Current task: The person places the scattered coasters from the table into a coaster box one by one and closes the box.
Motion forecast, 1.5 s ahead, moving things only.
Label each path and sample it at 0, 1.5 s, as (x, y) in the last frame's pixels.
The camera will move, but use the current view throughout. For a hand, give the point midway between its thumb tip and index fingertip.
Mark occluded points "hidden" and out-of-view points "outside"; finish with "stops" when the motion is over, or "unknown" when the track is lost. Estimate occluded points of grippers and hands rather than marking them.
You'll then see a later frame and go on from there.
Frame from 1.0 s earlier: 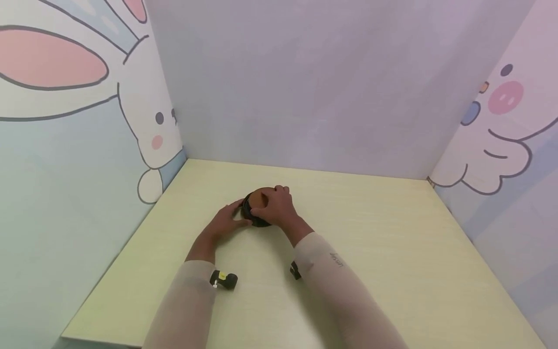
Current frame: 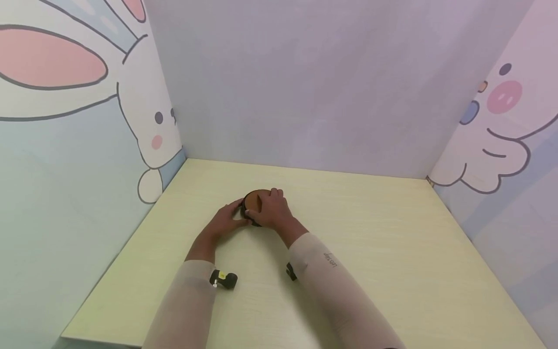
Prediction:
right hand: (251, 205) (261, 191)

